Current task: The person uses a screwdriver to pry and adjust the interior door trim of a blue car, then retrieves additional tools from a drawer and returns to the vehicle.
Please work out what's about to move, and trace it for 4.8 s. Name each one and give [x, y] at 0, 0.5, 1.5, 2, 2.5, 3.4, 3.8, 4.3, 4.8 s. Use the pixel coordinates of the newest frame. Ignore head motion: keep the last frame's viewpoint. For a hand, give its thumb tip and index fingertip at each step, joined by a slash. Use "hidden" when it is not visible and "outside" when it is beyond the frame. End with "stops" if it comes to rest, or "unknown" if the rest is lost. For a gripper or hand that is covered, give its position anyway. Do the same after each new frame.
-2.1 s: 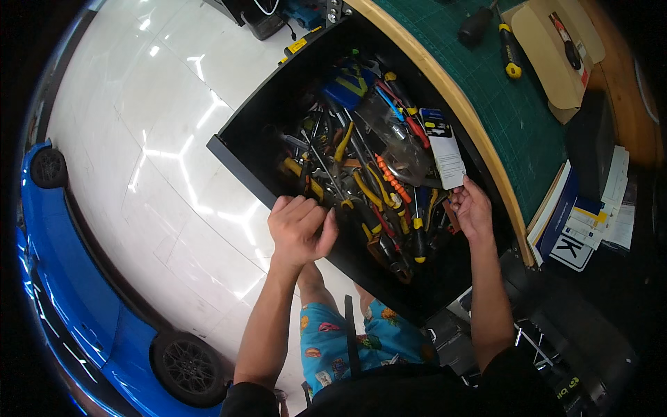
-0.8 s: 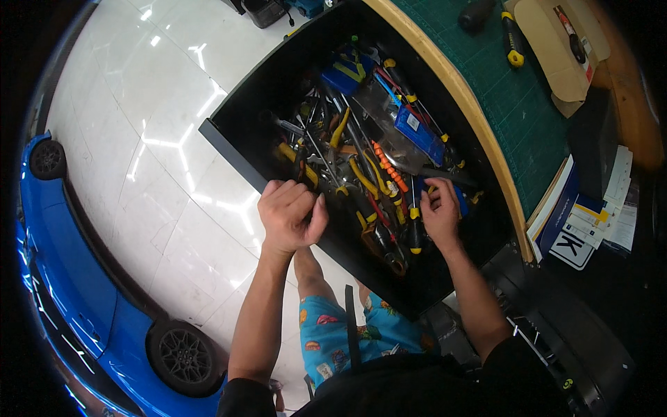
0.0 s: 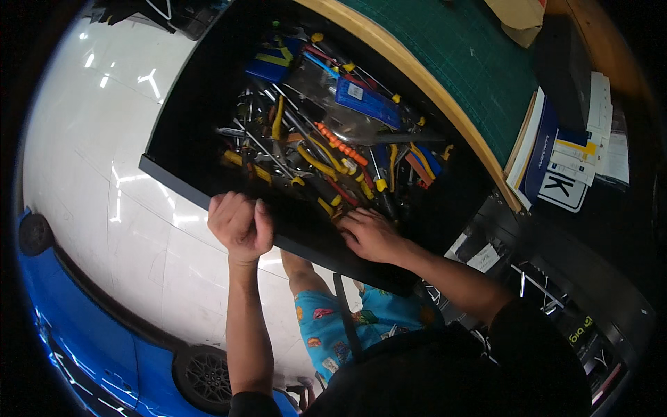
black and yellow screwdriver: [385, 198] [385, 200] [391, 229] [388, 229] [386, 222] stops
black and yellow screwdriver: [407, 108] [407, 108] [407, 108] [407, 108] [407, 108] [404, 112] [404, 116] [416, 147] [416, 145]
right hand: [349, 232]/[343, 225] [381, 213]/[396, 196] [387, 242]/[400, 227] [385, 245]/[398, 224] [387, 186]/[399, 186] [396, 112]/[405, 106] [401, 120]/[412, 110] [408, 150]/[418, 143] [408, 147]/[414, 142]

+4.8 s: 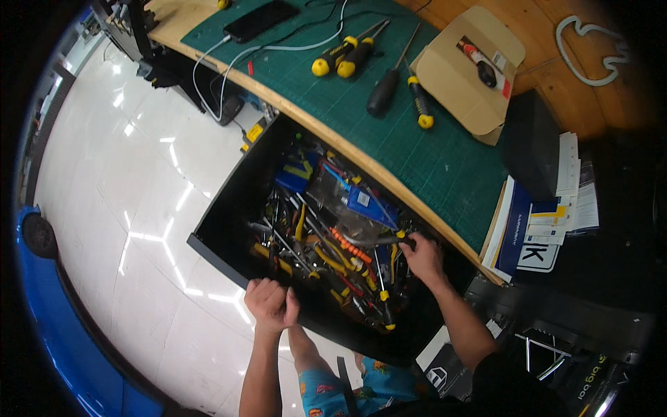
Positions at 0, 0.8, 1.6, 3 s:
black and yellow screwdriver: [420, 101] [411, 114] [419, 127] [425, 130]
left hand: [290, 292]/[281, 303] [292, 289]/[282, 301] [308, 302]/[299, 305] [312, 308]/[306, 305]
right hand: [403, 245]/[408, 239] [406, 123]/[421, 110] [410, 137]/[427, 119] [417, 139]/[430, 122]

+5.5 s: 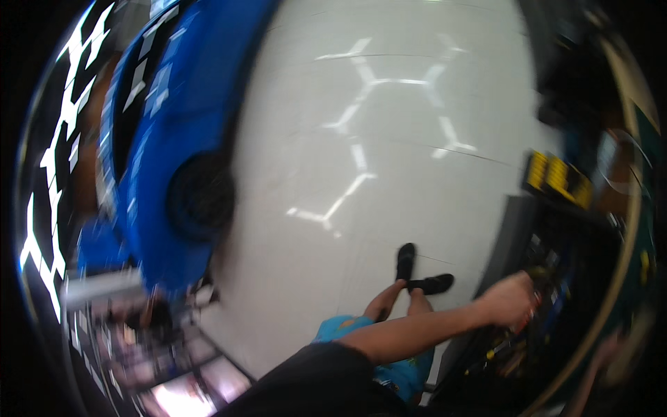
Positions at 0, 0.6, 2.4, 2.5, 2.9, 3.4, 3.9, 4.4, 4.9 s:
left hand: [521, 316]/[522, 307] [511, 307]/[511, 302] [546, 278]/[537, 250] [547, 281]/[540, 251] [543, 301]/[549, 271] [538, 298]/[550, 271] [533, 297]/[548, 273] [539, 294]/[553, 270] [534, 296]/[548, 274]

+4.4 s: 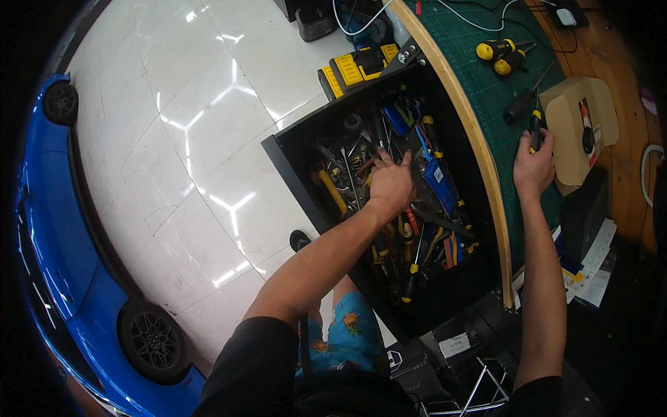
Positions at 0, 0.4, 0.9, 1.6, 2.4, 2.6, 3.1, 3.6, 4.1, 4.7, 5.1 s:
holder of metal screwdriver bits: hidden hidden hidden hidden hidden hidden hidden hidden hidden [374, 158] [367, 170]
left hand: [407, 183]/[405, 150] [405, 188]/[403, 158] [407, 183]/[398, 153] [382, 173]/[349, 163] [395, 186]/[363, 165] [394, 186]/[362, 165] [396, 185]/[363, 164] [396, 185]/[364, 164] [353, 150]/[349, 154] [355, 147]/[369, 148] [355, 156]/[373, 154]

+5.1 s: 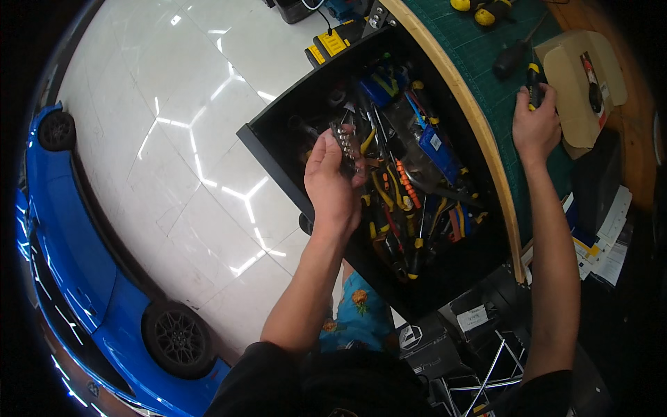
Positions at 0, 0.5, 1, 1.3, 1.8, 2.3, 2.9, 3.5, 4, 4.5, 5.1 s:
large yellow and black screwdriver: [323, 171] [323, 171] hidden hidden hidden [339, 185] [400, 178] [391, 179] stops
left hand: [330, 133]/[350, 128] [351, 145]/[347, 138] [346, 165]/[345, 157] [326, 175]/[338, 170] [333, 164]/[338, 164] [321, 173]/[326, 162] [408, 146]/[396, 147] [313, 152]/[318, 143] [302, 152]/[299, 142] [316, 132]/[330, 120] [339, 183]/[351, 171]

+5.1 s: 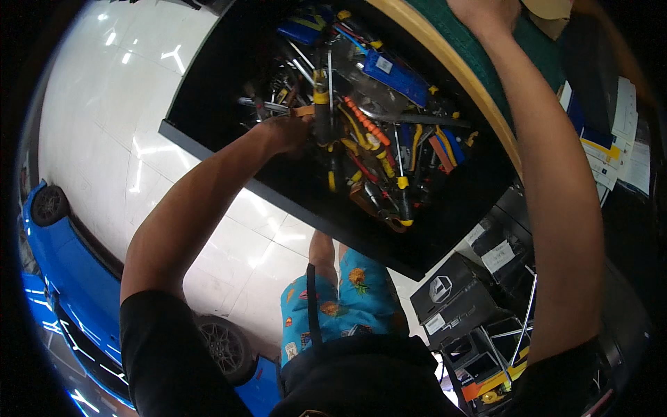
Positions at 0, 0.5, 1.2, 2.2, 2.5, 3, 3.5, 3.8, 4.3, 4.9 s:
metal hex keys: hidden hidden [245, 107] [314, 341] [330, 374] [352, 393] [349, 396] [346, 401] [333, 406] [388, 137]
left hand: [293, 147]/[305, 130] [283, 154]/[287, 142] [280, 145]/[279, 150] [307, 350]/[317, 345] [325, 382]/[325, 374] [353, 397]/[351, 391] [353, 398]/[352, 390] [345, 408]/[347, 401] [331, 413]/[328, 401] [351, 353]/[343, 339]
right hand: outside outside outside [321, 337]/[330, 333] [332, 373]/[335, 368] [347, 393]/[345, 392] [345, 399]/[342, 397] [345, 401]/[348, 394] [343, 404]/[346, 392] [396, 151]/[396, 146]

